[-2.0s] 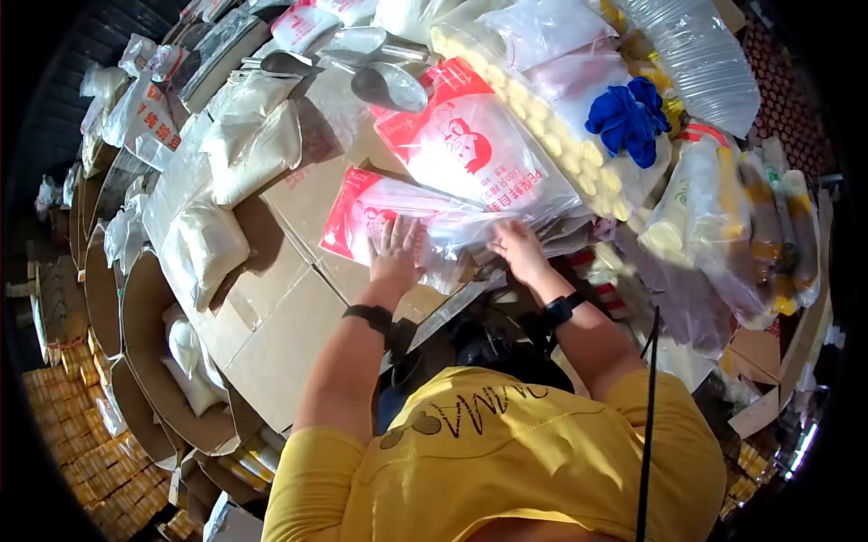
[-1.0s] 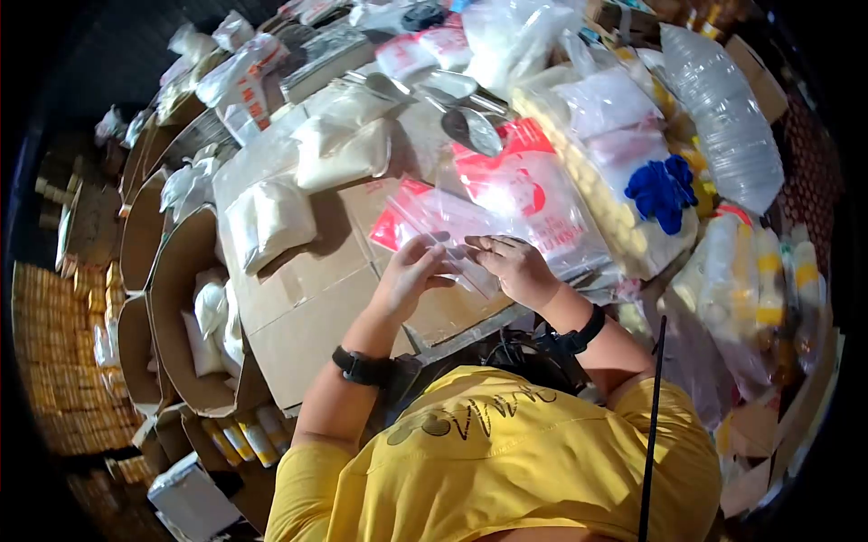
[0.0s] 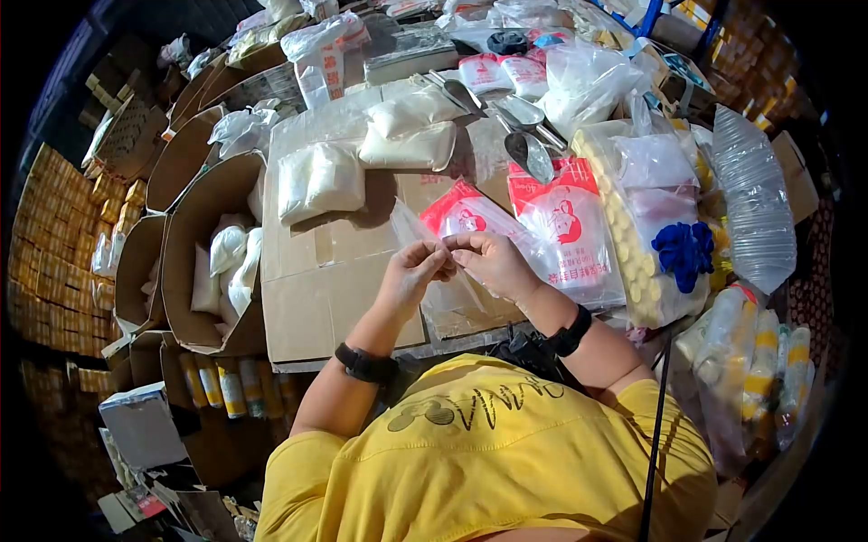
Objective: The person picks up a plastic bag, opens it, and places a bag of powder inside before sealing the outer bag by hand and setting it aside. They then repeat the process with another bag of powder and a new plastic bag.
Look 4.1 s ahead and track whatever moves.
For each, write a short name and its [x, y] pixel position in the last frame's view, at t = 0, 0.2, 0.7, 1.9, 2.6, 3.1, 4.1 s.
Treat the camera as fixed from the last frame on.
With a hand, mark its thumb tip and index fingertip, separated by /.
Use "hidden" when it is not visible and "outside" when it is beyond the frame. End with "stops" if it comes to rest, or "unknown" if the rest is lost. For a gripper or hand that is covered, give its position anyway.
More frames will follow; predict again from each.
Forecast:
clear zip bag: [445, 278] [447, 278] [431, 276] [290, 293] [299, 243] [327, 245] [344, 255]
bag of white powder: [408, 149] [408, 149] [408, 149] [414, 154] [397, 239] [394, 278] [388, 289]
left hand: [442, 250]/[447, 255] [445, 252]/[448, 256] [421, 263]/[423, 277] [266, 297]/[268, 292] [294, 238]/[290, 243] [328, 253]/[324, 258] [372, 259]/[371, 255]
right hand: [456, 255]/[445, 245] [453, 256]/[444, 252] [422, 276]/[423, 273] [426, 148]/[418, 159] [410, 210]/[406, 202] [392, 266]/[395, 274] [385, 283]/[384, 279]

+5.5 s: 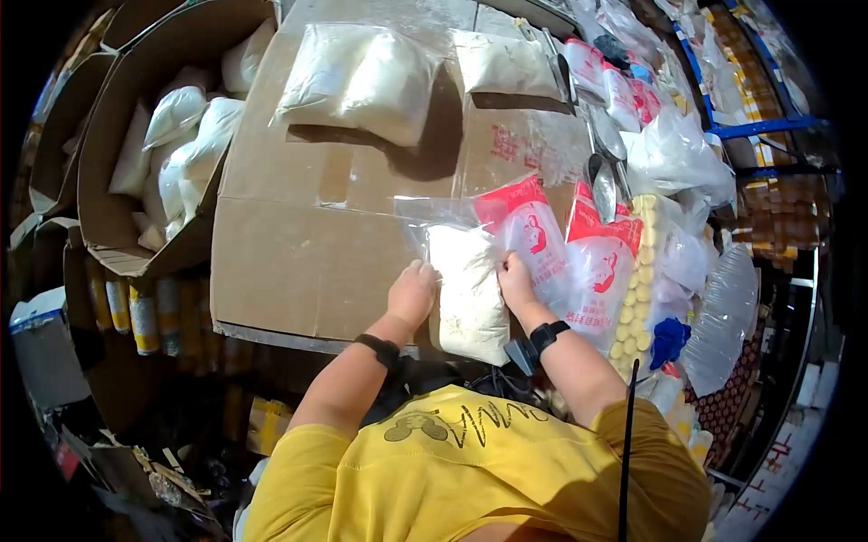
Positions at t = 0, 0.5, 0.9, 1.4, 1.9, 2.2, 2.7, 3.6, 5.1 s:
clear zip bag: [458, 271] [458, 278] [428, 261] [440, 280] [446, 294] [470, 315] [480, 299] [460, 302] [455, 284]
bag of white powder: [468, 293] [461, 295] [429, 278] [442, 291] [446, 297] [470, 316] [480, 301] [460, 304] [453, 294]
left hand: [436, 281]/[431, 276] [422, 263]/[421, 265] [389, 285]/[387, 279] [401, 281]/[410, 281] [402, 295]/[407, 304] [400, 322]/[405, 338] [438, 321]/[432, 307] [417, 323]/[423, 314] [408, 273]/[421, 265]
right hand: [498, 263]/[497, 262] [483, 270]/[466, 269] [467, 289]/[463, 279] [474, 267]/[461, 274] [481, 289]/[467, 278] [534, 299]/[527, 315] [522, 277]/[517, 277] [512, 308]/[507, 306] [511, 278]/[499, 269]

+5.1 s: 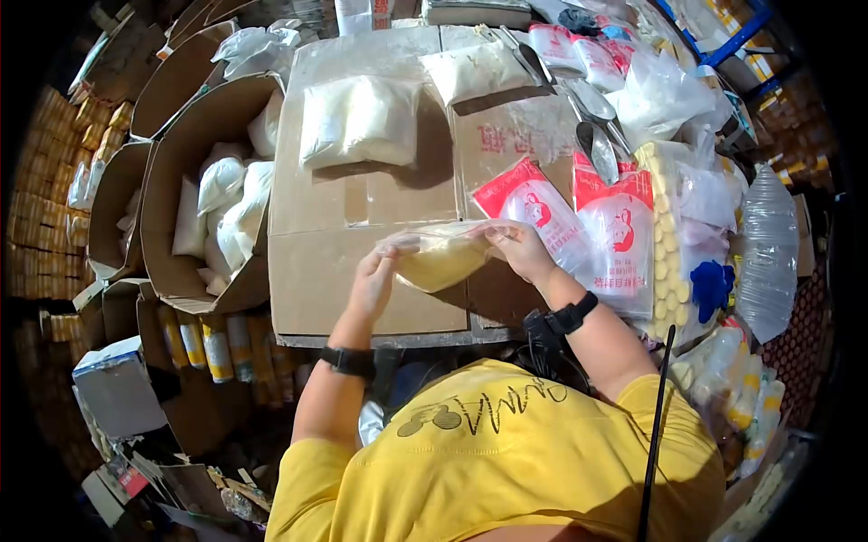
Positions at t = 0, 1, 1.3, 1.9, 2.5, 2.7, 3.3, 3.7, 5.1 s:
clear zip bag: [441, 253] [438, 249] [432, 257] [428, 265] [428, 268] [429, 269] [428, 263] [437, 255] [435, 253]
left hand: [397, 249]/[413, 244] [384, 255]/[387, 249] [371, 261]/[377, 258] [371, 250]/[378, 251] [380, 253]/[379, 251] [381, 252]/[380, 250] [382, 257]/[381, 258] [377, 259]/[379, 258] [422, 283]/[417, 241]
right hand: [489, 240]/[478, 235] [502, 227]/[491, 220] [500, 230]/[490, 231] [421, 247]/[415, 225] [397, 250]/[401, 244] [399, 252]/[401, 246] [421, 244]/[423, 239] [496, 223]/[490, 226] [434, 281]/[419, 249]

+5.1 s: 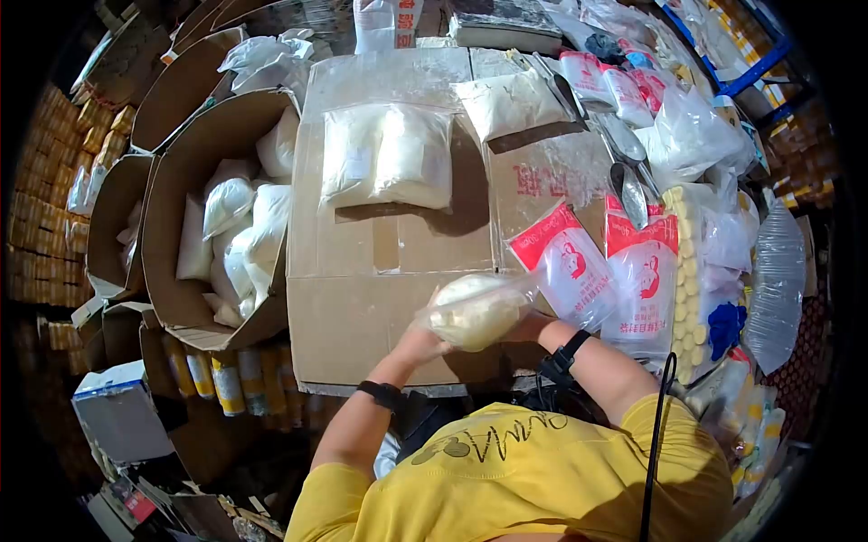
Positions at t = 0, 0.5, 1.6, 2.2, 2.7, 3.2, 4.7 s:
clear zip bag: [476, 310] [374, 133] [377, 141] stops
bag of white powder: [476, 313] [373, 140] stops
bag of white powder: [513, 104] [513, 104] [513, 104] [513, 104] [505, 147] [491, 306] [579, 333]
left hand: [464, 344]/[459, 299] [352, 161]/[339, 137] [469, 288]/[478, 262] [464, 285]/[469, 258] [465, 284]/[470, 259] [444, 348]/[434, 317] [562, 329]/[586, 299]
right hand: [476, 341]/[461, 308] [403, 178]/[412, 146] [620, 260]/[621, 259] [483, 124]/[476, 136] [543, 139]/[533, 145] [499, 381]/[503, 380] [606, 308]/[614, 305]

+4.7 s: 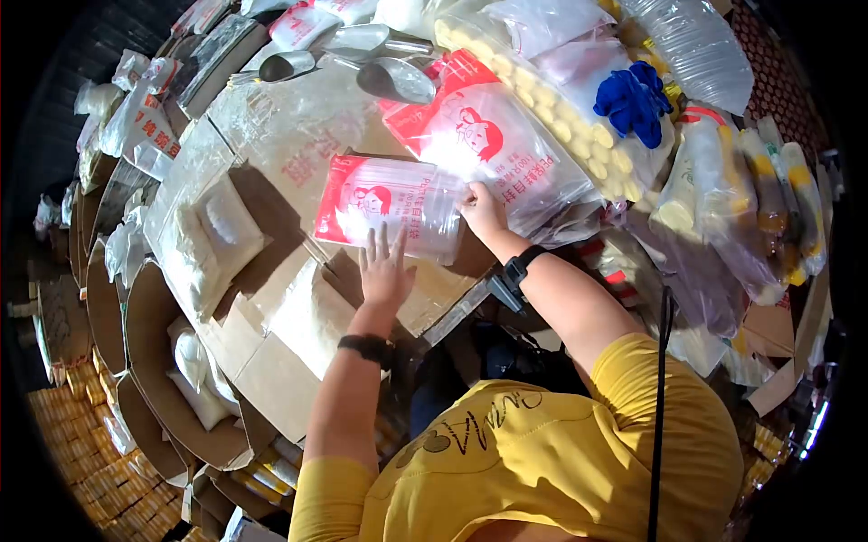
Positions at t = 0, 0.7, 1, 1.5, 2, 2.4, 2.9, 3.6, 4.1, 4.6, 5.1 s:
clear zip bag: hidden hidden hidden hidden hidden hidden [454, 227] [463, 266] [471, 282] [426, 350] [344, 366]
left hand: [411, 269]/[403, 227] [400, 267]/[388, 226] [400, 270]/[387, 228] [442, 259]/[455, 238] [448, 249]/[456, 221] [442, 257]/[448, 223] [431, 257]/[424, 217] [463, 274]/[459, 275] [482, 275]/[480, 275] [401, 383]/[402, 379] [347, 408]/[349, 406]
right hand: [458, 204]/[467, 192] [482, 201]/[484, 205] [481, 217]/[485, 208] [469, 192]/[467, 200] [463, 210]/[465, 211] [449, 209]/[448, 210] [447, 218]/[443, 217] [472, 298]/[469, 297] [459, 234]/[453, 238] [434, 230]/[431, 225] [430, 222]/[433, 225]

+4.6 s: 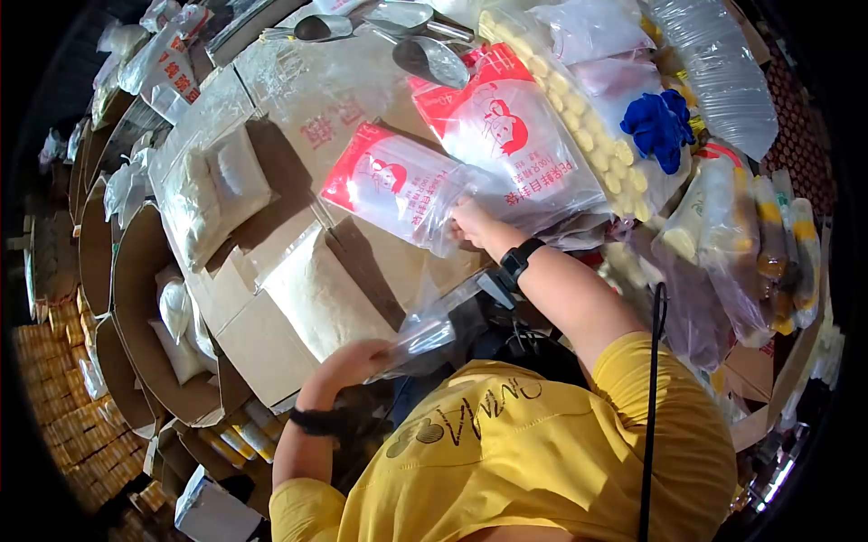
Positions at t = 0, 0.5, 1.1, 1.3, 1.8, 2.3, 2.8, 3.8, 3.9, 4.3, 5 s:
small red and white pack of zip bags: [401, 188] [403, 189] [419, 169] [421, 174] [408, 187] [365, 253] stops
clear zip bag: [420, 329] [335, 333] [329, 331] [330, 331] [294, 322] [245, 339] [195, 474] outside outside outside [249, 531]
left hand: [391, 359]/[392, 355] [332, 378]/[334, 376] [330, 376]/[332, 374] [332, 374]/[334, 373] [314, 363]/[324, 355] [243, 380]/[241, 376] [246, 477]/[236, 481] outside outside outside [235, 522]/[235, 515]
right hand: [446, 213]/[443, 208] [443, 204]/[445, 208] [462, 188]/[457, 191] [456, 201]/[452, 204] [411, 254]/[408, 242] [326, 227]/[325, 225] [224, 487]/[217, 481] outside outside outside [240, 524]/[226, 516]

